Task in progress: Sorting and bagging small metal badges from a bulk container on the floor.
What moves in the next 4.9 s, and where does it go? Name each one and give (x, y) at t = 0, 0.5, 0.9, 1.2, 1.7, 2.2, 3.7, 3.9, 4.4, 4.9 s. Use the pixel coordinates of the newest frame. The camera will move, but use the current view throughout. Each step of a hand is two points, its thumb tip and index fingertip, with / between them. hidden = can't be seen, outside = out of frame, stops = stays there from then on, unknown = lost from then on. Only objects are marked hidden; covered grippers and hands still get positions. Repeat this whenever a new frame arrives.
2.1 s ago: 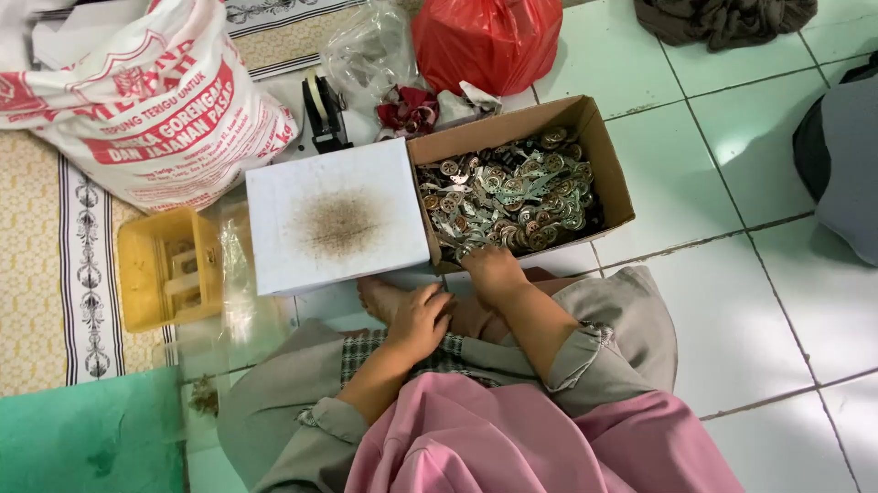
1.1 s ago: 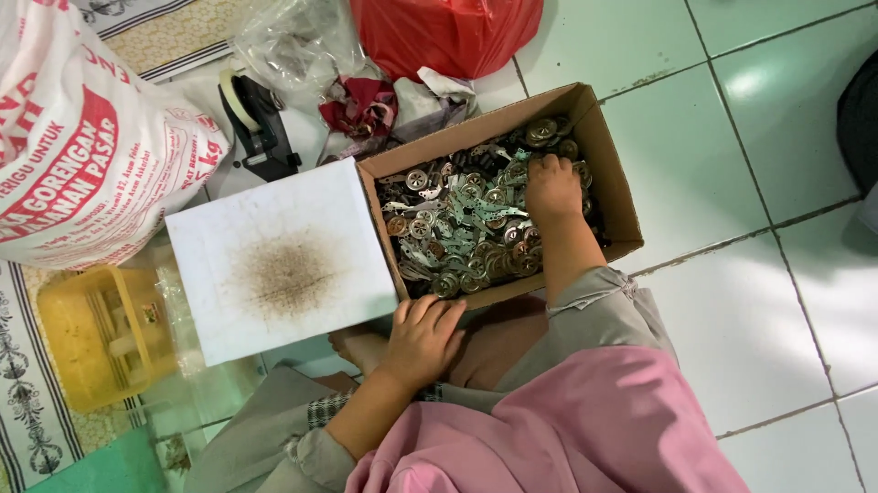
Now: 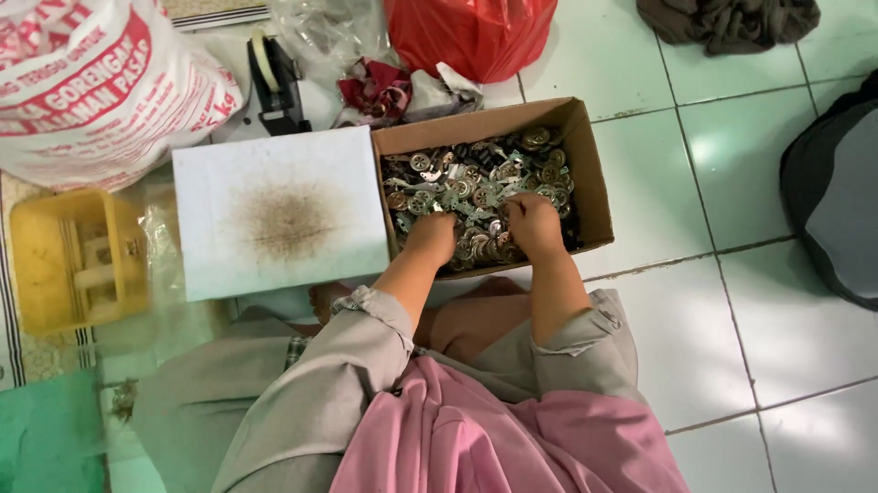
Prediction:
round metal badge: hidden (432, 245) (291, 242) (278, 230) (278, 244) stops
round metal badge: hidden hidden hidden hidden hidden (454, 236) (287, 225) (281, 226) (281, 235) (281, 235)
left hand: (448, 230)/(450, 225) (431, 272)/(433, 264) (300, 270)/(291, 245) (298, 254)/(289, 233) (298, 257)/(289, 232) (424, 255)/(423, 247) (282, 236)/(276, 230) (285, 238)/(279, 231) (441, 239)/(441, 233) (441, 244)/(443, 241)
right hand: (515, 202)/(508, 201) (453, 239)/(453, 231) (322, 237)/(322, 229) (297, 228)/(297, 212) (438, 232)/(437, 226) (452, 244)/(452, 236) (297, 228)/(301, 217) (299, 228)/(302, 220) (466, 239)/(464, 231) (462, 249)/(462, 237)

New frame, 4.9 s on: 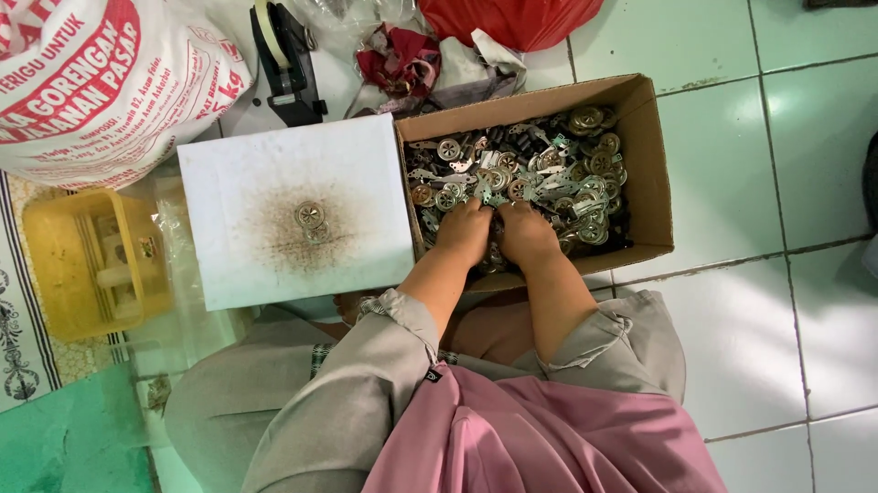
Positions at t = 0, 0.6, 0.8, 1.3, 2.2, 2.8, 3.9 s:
round metal badge: hidden (379, 252) (321, 252) (314, 242) (319, 259) stops
left hand: (481, 224)/(483, 220) (366, 260)/(365, 251) (308, 261)/(309, 252) (303, 256)/(303, 248) (449, 217)/(452, 214) (458, 208)/(458, 211) (261, 256)/(258, 246)
right hand: (504, 231)/(504, 216) (390, 259)/(386, 248) (333, 254)/(328, 247) (323, 243)/(319, 240) (464, 206)/(468, 215) (462, 211)/(466, 201) (296, 250)/(285, 239)

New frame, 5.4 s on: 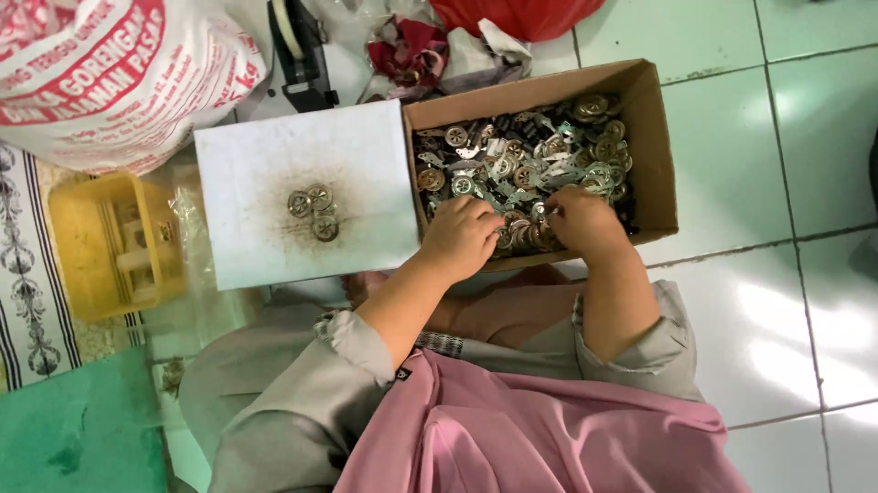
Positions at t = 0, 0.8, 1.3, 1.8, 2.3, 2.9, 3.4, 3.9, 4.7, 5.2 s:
round metal badge: hidden hidden hidden (515, 208) (423, 247) (320, 229) (322, 226) (318, 254) stops
left hand: (495, 232)/(497, 225) (498, 237)/(496, 224) (500, 242)/(496, 227) (511, 212)/(513, 199) (408, 250)/(409, 241) (299, 236)/(303, 235) (302, 233)/(302, 229) (447, 269)/(442, 262) (503, 227)/(510, 220) (507, 232)/(512, 219)
right hand: (553, 218)/(550, 207) (549, 191)/(553, 181) (544, 211)/(553, 183) (528, 215)/(530, 208) (434, 250)/(433, 237) (330, 224)/(328, 222) (334, 222)/(330, 215) (480, 248)/(475, 239) (541, 221)/(546, 202) (547, 212)/(547, 206)

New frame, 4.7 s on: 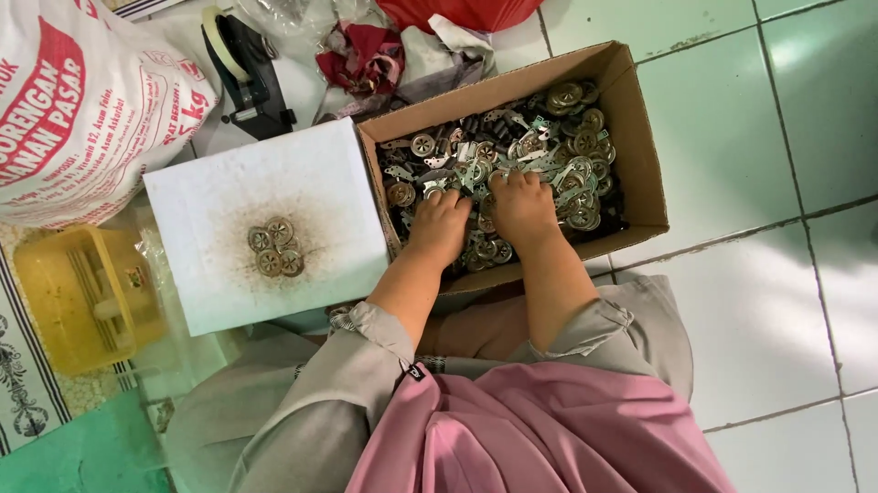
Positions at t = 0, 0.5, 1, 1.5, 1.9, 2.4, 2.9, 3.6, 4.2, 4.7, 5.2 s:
round metal badge: hidden hidden (477, 194) (383, 242) (321, 233) (308, 235) (319, 247) stops
round metal badge: hidden hidden hidden hidden hidden hidden hidden hidden (488, 215) (307, 221) (296, 220)
left hand: (457, 216)/(463, 208) (463, 220)/(466, 206) (470, 210)/(468, 191) (339, 274)/(333, 251) (279, 273)/(273, 255) (292, 266)/(291, 252) (357, 283)/(361, 270) (474, 229)/(477, 221) (478, 229)/(475, 211) (284, 235)/(282, 224) (282, 234)/(274, 227)
right hand: (498, 205)/(502, 184) (496, 196)/(497, 190) (484, 202)/(485, 188) (382, 251)/(377, 240) (317, 245)/(312, 225) (302, 246)/(294, 237) (396, 249)/(385, 239) (506, 222)/(504, 210) (499, 219)/(495, 209) (322, 222)/(317, 210) (306, 225)/(300, 213)

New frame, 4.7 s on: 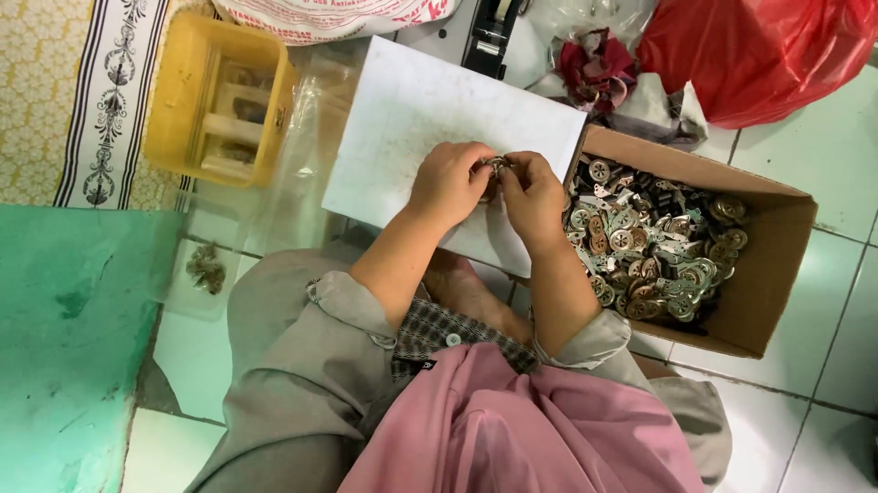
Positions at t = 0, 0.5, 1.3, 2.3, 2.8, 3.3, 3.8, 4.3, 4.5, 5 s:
round metal badge: (497, 163) (482, 156) (508, 180) stops
round metal badge: hidden hidden hidden (649, 243) (494, 238) (497, 210) (509, 224) stops
left hand: (486, 166)/(494, 155) (470, 161)/(473, 151) (612, 253)/(619, 249) (635, 238)/(639, 239) (478, 241)/(483, 231) (480, 228)/(487, 217) (490, 244)/(502, 229) (637, 263)/(644, 254) (633, 269)/(633, 259) (609, 273)/(612, 258)
right hand: (507, 172)/(509, 159) (489, 166)/(494, 152) (637, 252)/(643, 237) (644, 253)/(649, 245) (508, 239)/(507, 230) (498, 217)/(504, 204) (547, 242)/(546, 228) (680, 273)/(674, 256) (666, 262)/(654, 250) (654, 266)/(642, 258)

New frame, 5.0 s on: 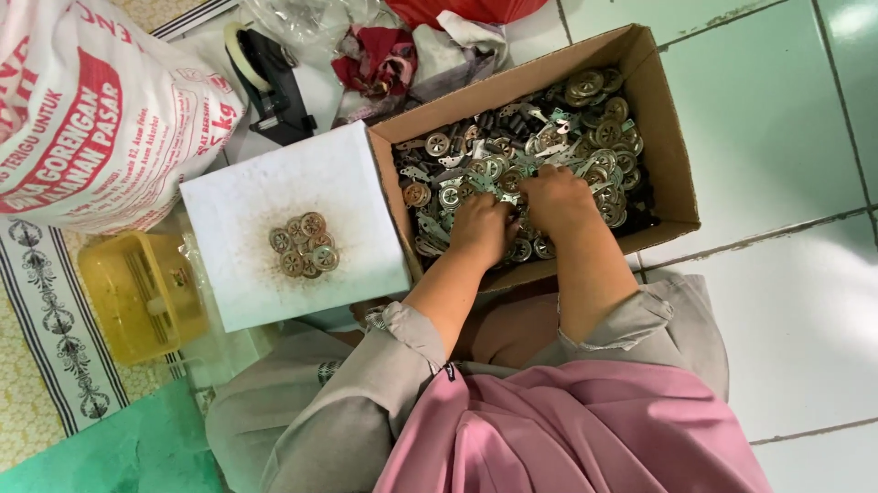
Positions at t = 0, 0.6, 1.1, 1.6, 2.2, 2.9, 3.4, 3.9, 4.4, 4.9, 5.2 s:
round metal badge: hidden (435, 229) (299, 263) (300, 251) (308, 258) (308, 258) (308, 258) (308, 258) (308, 258) hidden hidden
round metal badge: hidden hidden hidden hidden hidden hidden (491, 200) (471, 230) (385, 267) (330, 250) (325, 248)
left hand: (513, 228)/(509, 212) (420, 240)/(423, 233) (287, 277)/(282, 270) (297, 267)/(284, 254) (443, 252)/(444, 244) (466, 214)/(466, 202) (471, 208)/(476, 198) (457, 245)/(465, 223) (381, 273)/(380, 261) (319, 272)/(306, 259) (315, 266)/(311, 267)
right hand: (540, 199)/(528, 197) (439, 228)/(431, 219) (301, 266)/(290, 262) (297, 253)/(291, 245) (467, 200)/(469, 191) (487, 200)/(484, 194) (497, 210)/(493, 201) (484, 235)/(476, 223) (395, 262)/(388, 259) (348, 242)/(344, 235) (340, 236)/(333, 227)

